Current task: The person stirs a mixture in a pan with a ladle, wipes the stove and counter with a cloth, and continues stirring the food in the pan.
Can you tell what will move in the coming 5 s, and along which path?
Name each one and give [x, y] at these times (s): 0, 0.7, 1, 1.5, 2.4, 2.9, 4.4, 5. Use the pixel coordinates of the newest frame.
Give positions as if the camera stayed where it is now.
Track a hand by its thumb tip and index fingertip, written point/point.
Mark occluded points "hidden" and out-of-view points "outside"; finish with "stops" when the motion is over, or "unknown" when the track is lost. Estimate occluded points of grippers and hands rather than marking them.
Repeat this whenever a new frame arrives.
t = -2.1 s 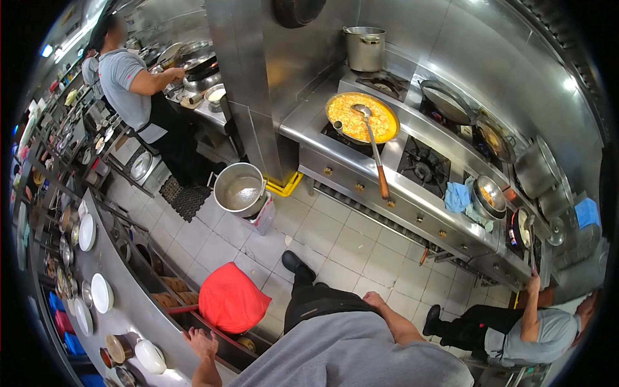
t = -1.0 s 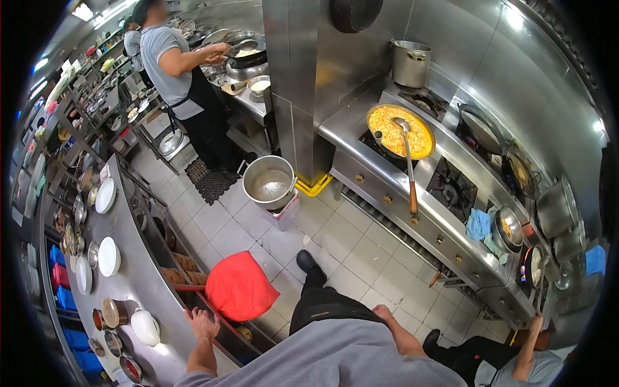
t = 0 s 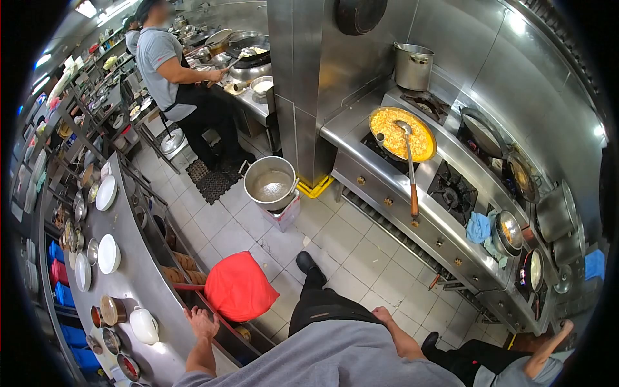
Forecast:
right hand: [370, 313]/[372, 313] [371, 314]/[372, 314] [371, 314]/[372, 314] [372, 313]/[373, 314] [371, 314]/[372, 314] [372, 313]/[373, 314] [413, 245]/[405, 254] [412, 181]/[419, 183]

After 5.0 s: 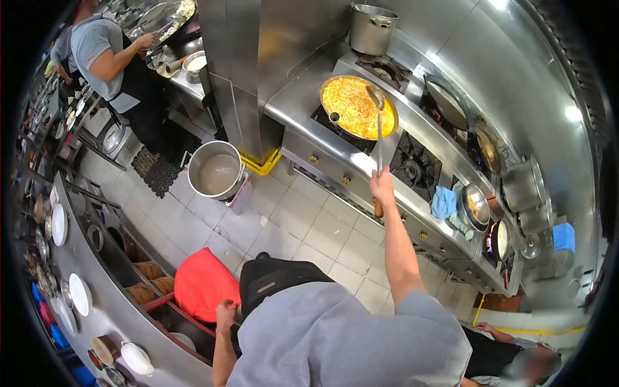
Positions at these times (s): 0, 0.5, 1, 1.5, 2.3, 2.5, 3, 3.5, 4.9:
long metal ladle with wooden handle: [380, 151] [393, 147] [389, 135] [396, 134] [392, 140] [392, 135] [378, 159] [397, 150] [385, 149]
left hand: [233, 305]/[230, 303] [219, 304]/[219, 306] [235, 307]/[236, 309] [239, 291]/[237, 292] [240, 296]/[242, 297] [243, 293]/[243, 294] [248, 291]/[248, 292] [247, 296]/[249, 297] [250, 289]/[250, 291]
right hand: [375, 170]/[382, 171] [385, 160]/[390, 164] [387, 143]/[382, 145] [390, 153]/[394, 157] [394, 147]/[387, 146] [390, 144]/[386, 146] [380, 179]/[386, 177] [391, 167]/[397, 170] [386, 165]/[393, 165]

